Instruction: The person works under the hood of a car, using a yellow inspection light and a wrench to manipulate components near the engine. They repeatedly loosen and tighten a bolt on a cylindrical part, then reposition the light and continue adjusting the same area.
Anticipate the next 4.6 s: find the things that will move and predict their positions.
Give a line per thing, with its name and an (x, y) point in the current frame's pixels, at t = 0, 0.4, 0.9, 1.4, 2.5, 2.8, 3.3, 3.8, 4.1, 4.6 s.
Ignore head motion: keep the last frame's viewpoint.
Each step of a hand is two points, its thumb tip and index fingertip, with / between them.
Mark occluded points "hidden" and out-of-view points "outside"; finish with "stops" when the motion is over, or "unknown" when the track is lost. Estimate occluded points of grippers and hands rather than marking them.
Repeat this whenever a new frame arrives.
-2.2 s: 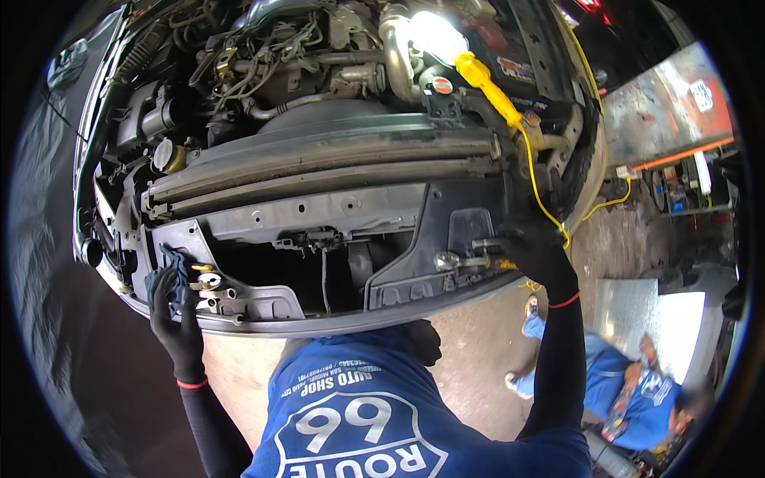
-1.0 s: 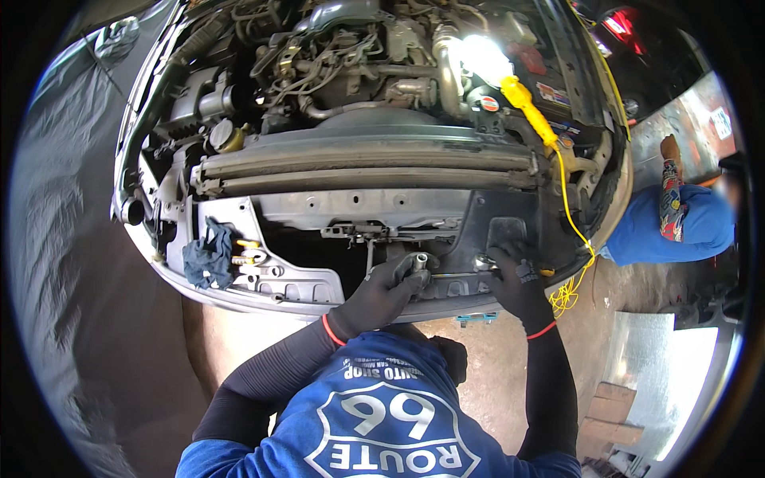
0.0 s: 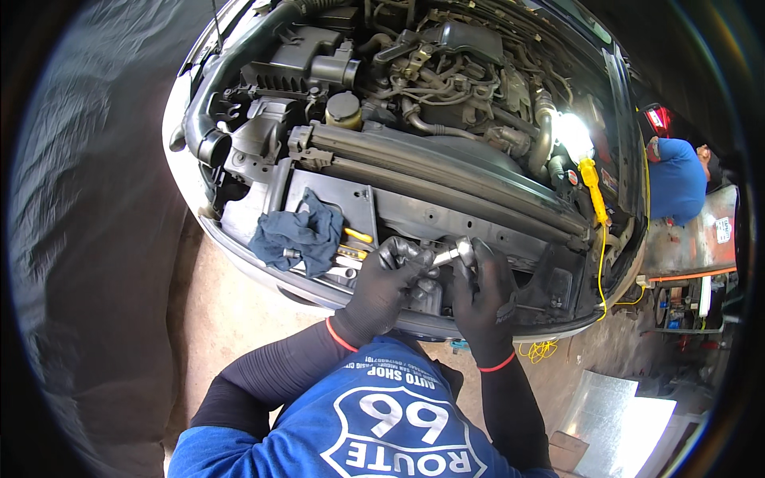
ratchet wrench with yellow and black handle: (471, 265) (416, 219) (415, 121) (397, 161) (401, 125) (417, 147) hidden hidden hidden hidden
chrome deep socket: (445, 256) (394, 207) (384, 121) hidden hidden hidden hidden hidden hidden hidden
left hand: (424, 250)/(423, 256) (364, 186)/(369, 196) (373, 98)/(374, 99) (386, 113)/(385, 112) (388, 115)/(383, 100) (379, 114)/(379, 99) (375, 112)/(373, 94) (377, 117)/(372, 103) (378, 119)/(382, 100) (383, 119)/(383, 102)
right hand: (464, 267)/(474, 244) (408, 231)/(414, 191) (423, 131)/(413, 111) (396, 179)/(393, 146) (402, 116)/(405, 111) (399, 113)/(400, 115) (389, 103)/(391, 103) (388, 105)/(388, 103) (385, 103)/(387, 94) (390, 111)/(390, 103)

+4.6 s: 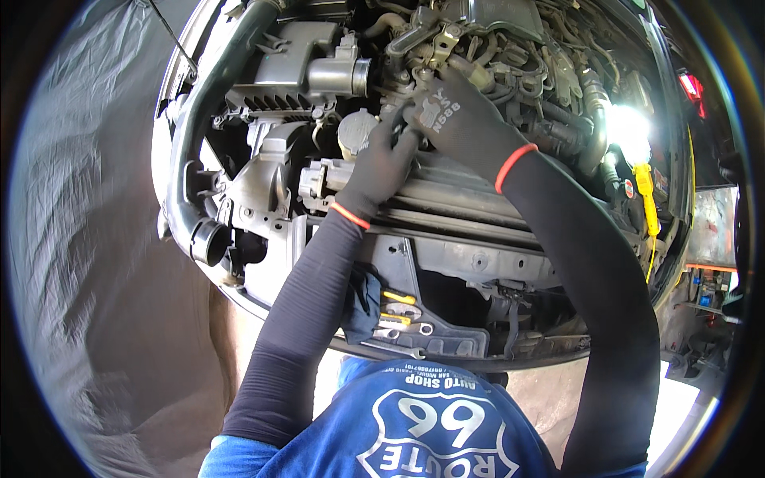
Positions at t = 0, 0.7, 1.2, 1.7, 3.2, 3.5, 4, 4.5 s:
ratchet wrench with yellow and black handle: hidden (455, 184) (463, 182) hidden (433, 149) (460, 135) (608, 298) (613, 294)
left hand: (412, 139)/(408, 112) (408, 135)/(409, 115) (412, 145)/(412, 128) (383, 131)/(390, 106) (397, 155)/(406, 109) (400, 151)/(399, 118) (391, 154)/(389, 126) (398, 149)/(386, 121)
right hand: (421, 131)/(419, 119) (429, 142)/(431, 136) (431, 137)/(430, 131) (417, 138)/(420, 137) (409, 149)/(416, 136) (412, 136)/(436, 125) (608, 299)/(613, 286) (624, 279)/(637, 270)

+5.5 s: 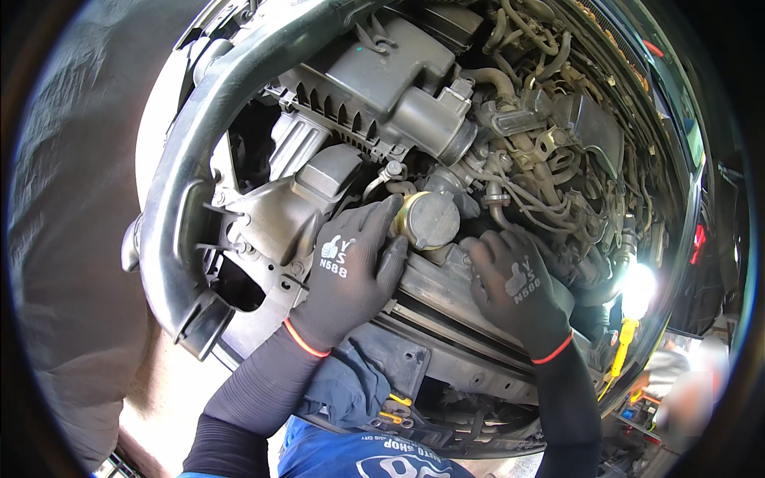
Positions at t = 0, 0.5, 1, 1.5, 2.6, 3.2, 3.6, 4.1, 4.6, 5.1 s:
chrome deep socket: hidden hidden hidden hidden hidden hidden hidden (495, 255) (503, 253) (549, 446)
cylindrical fluid reservoir with black cap: (429, 221) (429, 221) (432, 217) (437, 214) (441, 214) (445, 221) (447, 218) (464, 225) (450, 224) (435, 222)
left hand: (399, 246)/(398, 198) (403, 250)/(397, 194) (421, 247)/(426, 177) (434, 243)/(433, 181) (436, 243)/(435, 183) (442, 248)/(447, 186) (437, 242)/(442, 184) (451, 254)/(462, 227) (472, 254)/(501, 242) (519, 441)/(538, 436)
right hand: (473, 274)/(473, 244) (469, 272)/(471, 247) (454, 263)/(471, 243) (460, 260)/(470, 252) (465, 266)/(476, 248) (470, 272)/(475, 251) (476, 272)/(473, 257) (481, 261)/(478, 251) (488, 249)/(491, 243) (545, 447)/(553, 438)

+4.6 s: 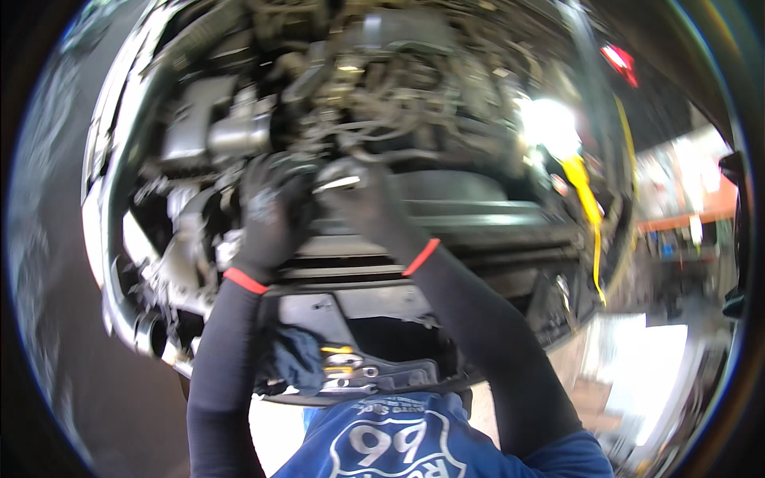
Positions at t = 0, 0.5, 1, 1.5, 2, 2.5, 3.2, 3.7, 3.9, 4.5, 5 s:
chrome deep socket: (339, 183) (572, 329) hidden hidden hidden hidden hidden hidden hidden hidden hidden
cylindrical fluid reservoir with black cap: (285, 191) (268, 198) (268, 198) (274, 189) (275, 196) (268, 189) (270, 188) (271, 186) (272, 186) (273, 196) (271, 203)
left hand: (309, 200)/(312, 177) (526, 340)/(542, 325) (384, 281)/(374, 243) (287, 213)/(257, 175) (289, 217)/(255, 174) (290, 206)/(254, 171) (275, 224)/(250, 177) (279, 218)/(251, 179) (279, 223)/(253, 180) (262, 192)/(261, 166) (258, 205)/(269, 173)
right hand: (321, 189)/(323, 183) (568, 331)/(571, 318) (558, 309)/(564, 298) (313, 213)/(312, 181) (316, 216)/(309, 193) (309, 212)/(315, 202) (323, 213)/(320, 200) (329, 211)/(325, 189) (322, 215)/(322, 203) (294, 170)/(289, 170) (268, 180)/(266, 191)

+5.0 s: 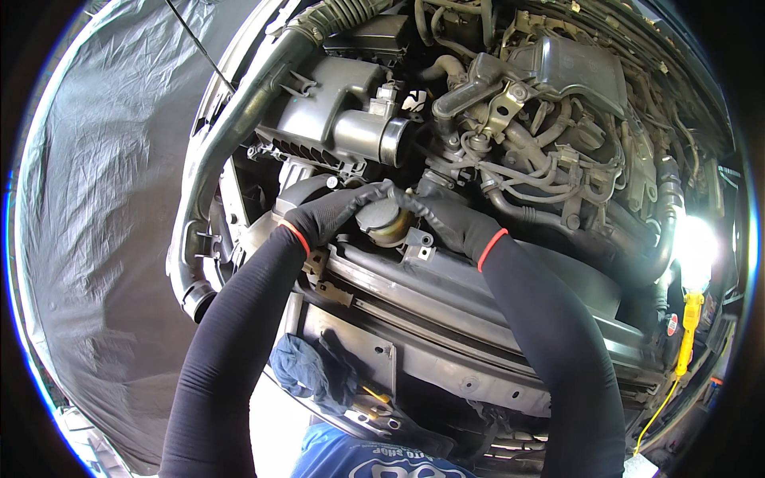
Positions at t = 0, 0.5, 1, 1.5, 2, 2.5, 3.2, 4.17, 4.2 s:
cylindrical fluid reservoir with black cap: (382, 219) (385, 226) (382, 232) (379, 233) (383, 233) (396, 224) (403, 228) (395, 235) (395, 235)
left hand: (368, 214)/(393, 184) (370, 228)/(399, 197) (376, 222)/(396, 208) (376, 222)/(398, 213) (383, 219)/(408, 207) (394, 212)/(419, 195) (402, 216)/(414, 209) (396, 213)/(403, 208) (395, 213)/(402, 208)
right hand: (387, 194)/(384, 199) (395, 218)/(390, 219) (399, 218)/(393, 224) (396, 220)/(392, 224) (403, 218)/(399, 222) (431, 221)/(421, 213) (420, 202)/(410, 206) (416, 232)/(410, 223) (415, 240)/(410, 226)

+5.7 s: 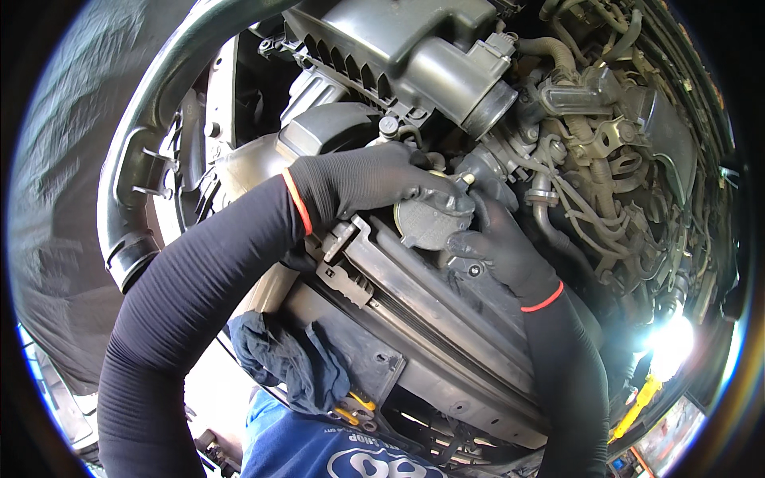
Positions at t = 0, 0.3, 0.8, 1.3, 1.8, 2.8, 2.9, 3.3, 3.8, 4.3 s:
cylindrical fluid reservoir with black cap: (430, 219) (432, 216) (428, 218) (420, 215) (415, 215) (444, 195) (443, 195) (446, 201) (433, 196) (433, 196)
left hand: (417, 200)/(445, 194) (411, 200)/(448, 195) (411, 206)/(438, 195) (404, 213)/(435, 205) (409, 204)/(429, 194) (432, 195)/(402, 158) (431, 204)/(404, 158) (426, 212)/(425, 170) (349, 159)/(356, 129) (274, 311)/(279, 276)
right hand: (445, 235)/(438, 197) (444, 230)/(437, 191) (485, 180)/(460, 173) (469, 208)/(455, 201) (455, 197)/(432, 198) (468, 262)/(491, 213) (472, 270)/(497, 234) (470, 287)/(490, 265) (583, 423)/(619, 403) (523, 477)/(539, 475)

